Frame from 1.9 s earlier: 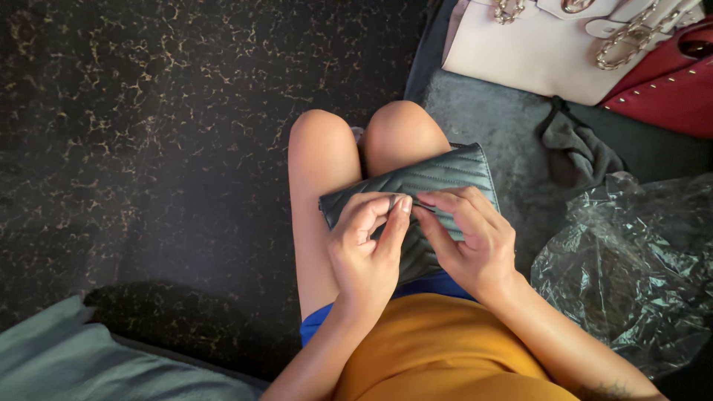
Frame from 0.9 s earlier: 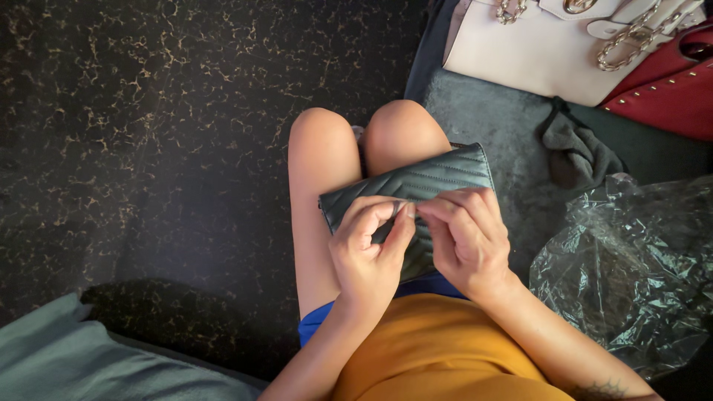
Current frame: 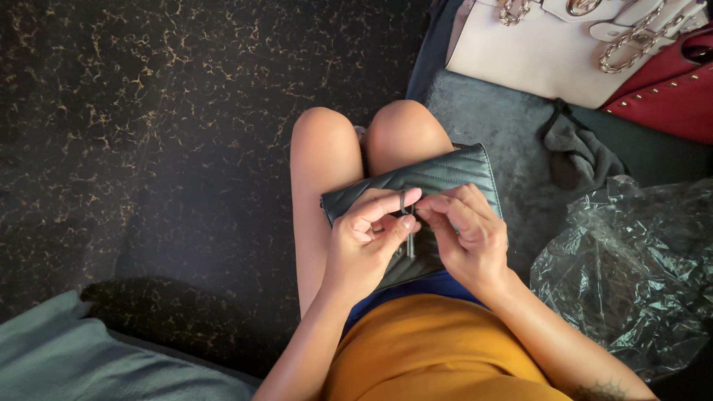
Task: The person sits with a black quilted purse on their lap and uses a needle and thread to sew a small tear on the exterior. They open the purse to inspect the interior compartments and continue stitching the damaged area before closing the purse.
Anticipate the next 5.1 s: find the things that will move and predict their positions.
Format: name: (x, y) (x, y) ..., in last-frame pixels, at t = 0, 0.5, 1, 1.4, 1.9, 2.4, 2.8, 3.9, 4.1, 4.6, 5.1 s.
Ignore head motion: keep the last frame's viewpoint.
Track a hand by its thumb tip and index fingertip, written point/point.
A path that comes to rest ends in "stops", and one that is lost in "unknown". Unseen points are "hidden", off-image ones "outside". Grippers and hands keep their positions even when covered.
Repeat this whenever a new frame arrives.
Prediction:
hair tie with bobby pins: (408, 221) (411, 223) (407, 219) (412, 222) (409, 208) (388, 198) (392, 199) (371, 201) (368, 203) (392, 212) (397, 212)
left hand: (412, 222)/(417, 195) (418, 231)/(420, 199) (415, 225)/(414, 198) (421, 235)/(416, 200) (416, 221)/(413, 190) (396, 199)/(397, 183) (397, 202)/(400, 185) (373, 195)/(371, 174) (373, 197)/(373, 179) (403, 211)/(401, 201) (407, 212)/(403, 212)
right hand: (424, 208)/(425, 201) (426, 217)/(425, 215) (422, 217)/(425, 215) (435, 209)/(443, 206) (447, 223)/(449, 222) (428, 224)/(422, 209) (408, 218)/(408, 204) (420, 232)/(416, 219) (423, 224)/(418, 213) (429, 219)/(430, 213) (424, 222)/(425, 213)

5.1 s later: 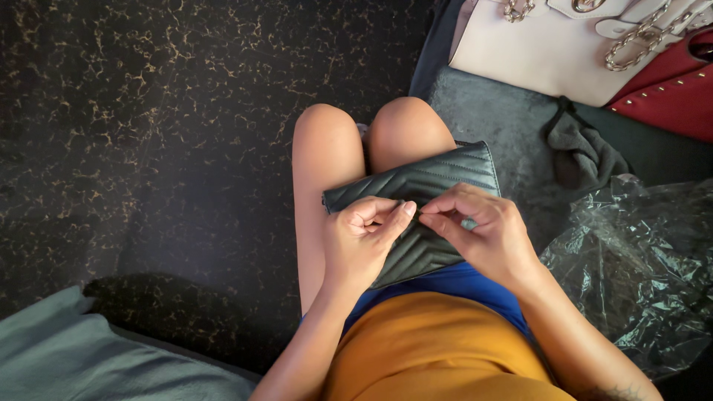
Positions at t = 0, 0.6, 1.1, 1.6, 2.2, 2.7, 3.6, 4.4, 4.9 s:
hair tie with bobby pins: (400, 209) (409, 213) (411, 215) (410, 216) (404, 218) (414, 226) (413, 220) (416, 218) (382, 195)
left hand: (410, 209)/(406, 210) (411, 207)/(406, 212) (410, 206)/(403, 217) (409, 207)/(403, 218) (412, 220)/(414, 190) (419, 231)/(419, 195) (417, 236)/(420, 200) (410, 216)/(406, 180) (381, 201)/(381, 174)
right hand: (427, 220)/(428, 210) (430, 213)/(430, 206) (433, 211)/(432, 204) (437, 209)/(433, 206) (438, 205)/(438, 204) (433, 213)/(433, 212) (419, 222)/(420, 219) (450, 224)/(447, 221) (423, 230)/(430, 214)

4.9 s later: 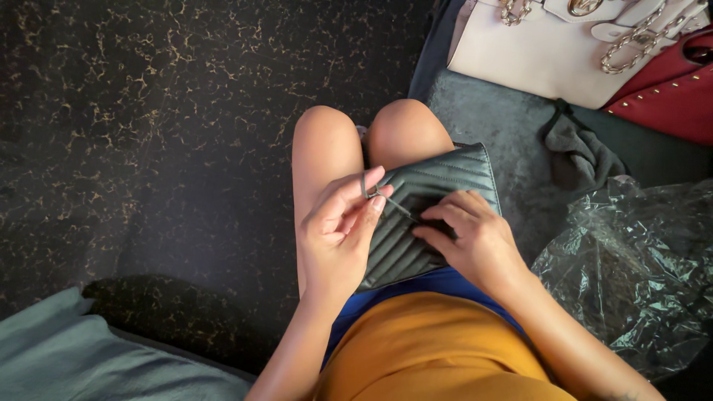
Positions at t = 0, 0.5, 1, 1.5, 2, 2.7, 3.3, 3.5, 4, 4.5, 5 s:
hair tie with bobby pins: (380, 196) (370, 194) (397, 206) (401, 207) (403, 229) (402, 210) (400, 207) (400, 209) (399, 211) (401, 214) (402, 221)
left hand: (379, 202)/(379, 175) (384, 201)/(382, 182) (405, 207)/(407, 210) (404, 206)/(405, 208) (405, 207)/(413, 215) (415, 216)/(418, 210) (412, 209)/(410, 213) (415, 211)/(412, 215) (410, 216)/(409, 216) (411, 218)/(408, 217) (412, 218)/(415, 201)
right hand: (421, 231)/(428, 215) (438, 218)/(431, 212) (425, 225)/(421, 213) (423, 221)/(424, 215) (425, 232)/(422, 223) (459, 192)/(456, 186) (434, 210)/(433, 199) (437, 210)/(431, 202) (430, 218)/(429, 207) (427, 216)/(427, 210) (443, 206)/(444, 201)

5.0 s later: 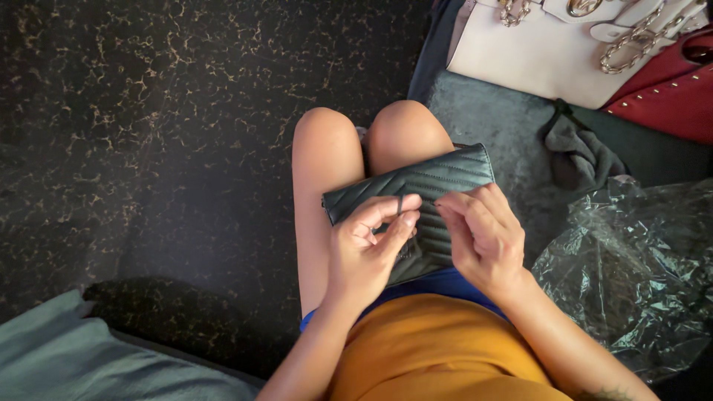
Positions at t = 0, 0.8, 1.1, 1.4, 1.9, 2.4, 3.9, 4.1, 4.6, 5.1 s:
hair tie with bobby pins: (403, 221) (409, 214) (413, 222) (417, 222) (419, 222) (430, 218) (415, 187) (407, 187) (398, 201) (395, 191)
grey cleaning cloth: (582, 151) (582, 151) (582, 151) (582, 151) (582, 151) (582, 151) (582, 151) (582, 151) (582, 151) (597, 154)
left hand: (413, 218)/(416, 201) (417, 226)/(420, 200) (423, 234)/(423, 200) (427, 241)/(426, 199) (426, 239)/(425, 193) (439, 237)/(431, 191) (413, 195)/(426, 178) (416, 195)/(419, 174) (393, 181)/(395, 163) (402, 188)/(395, 155)
right hand: (444, 206)/(445, 201) (431, 218)/(429, 210) (433, 218)/(426, 208) (434, 221)/(431, 216) (439, 230)/(442, 229) (463, 229)/(465, 227) (424, 202)/(420, 194) (428, 199)/(422, 191) (412, 231)/(423, 218) (586, 166)/(593, 134)

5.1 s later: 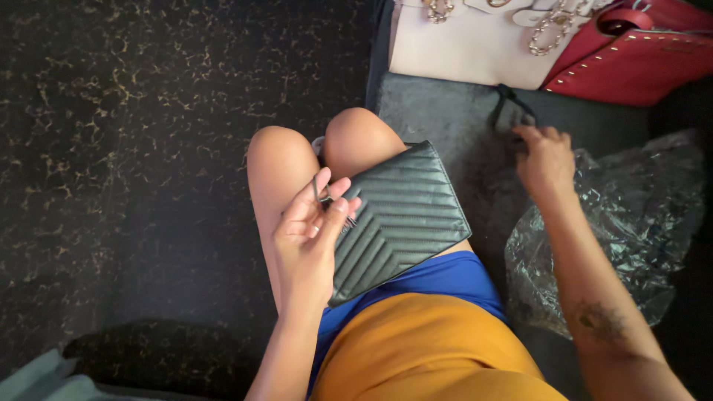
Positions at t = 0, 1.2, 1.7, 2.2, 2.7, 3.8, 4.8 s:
black quilted purse: (388, 221) (388, 221) (388, 221) (388, 221) (388, 221) (367, 224) (356, 160)
hair tie with bobby pins: (336, 208) (309, 207) (350, 216) (384, 183) (395, 182) hidden (464, 183)
grey cleaning cloth: (527, 136) (374, 229) (411, 246) stops
left hand: (341, 205)/(331, 173) (258, 209)/(300, 171) (360, 235)/(363, 213) (397, 232)/(382, 199) (397, 197)/(386, 189) (343, 249)/(315, 208) (293, 147)/(287, 162)
right hand: (522, 148)/(521, 118) (406, 257)/(397, 220) (371, 224)/(368, 212) (402, 168)/(392, 173) (407, 157)/(397, 165) (441, 201)/(429, 167) (451, 182)/(444, 166)

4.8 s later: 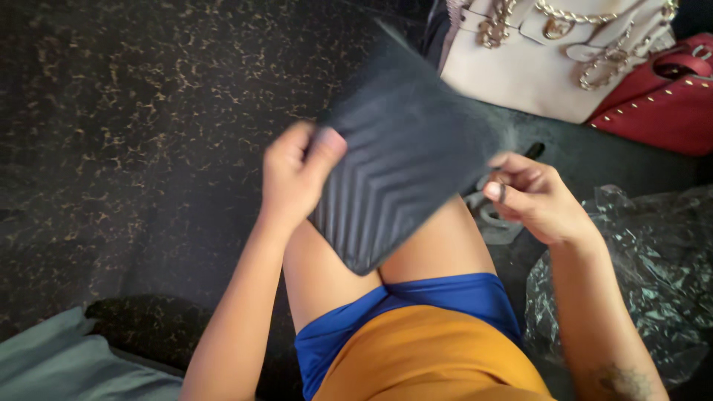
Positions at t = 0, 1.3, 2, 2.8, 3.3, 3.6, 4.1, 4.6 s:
black quilted purse: (396, 156) (302, 224) (404, 165) (415, 164) (424, 164) (418, 189) (420, 188) (415, 192)
hair tie with bobby pins: (500, 192) (381, 224) (456, 205) (539, 185) (456, 202) (440, 179) hidden hidden
left hand: (342, 134)/(331, 148) (281, 239)/(272, 220) (351, 221)/(290, 149) (381, 202)/(329, 158) (385, 216)/(411, 175) (380, 235)/(393, 206) (358, 233)/(367, 218) (375, 217)/(402, 175)
right hand: (487, 189)/(481, 173) (364, 205)/(380, 205) (543, 149)/(535, 173) (536, 178)/(523, 168) (464, 164)/(437, 180) (458, 162)/(435, 159) (390, 164)/(394, 132) (406, 227)/(409, 190)

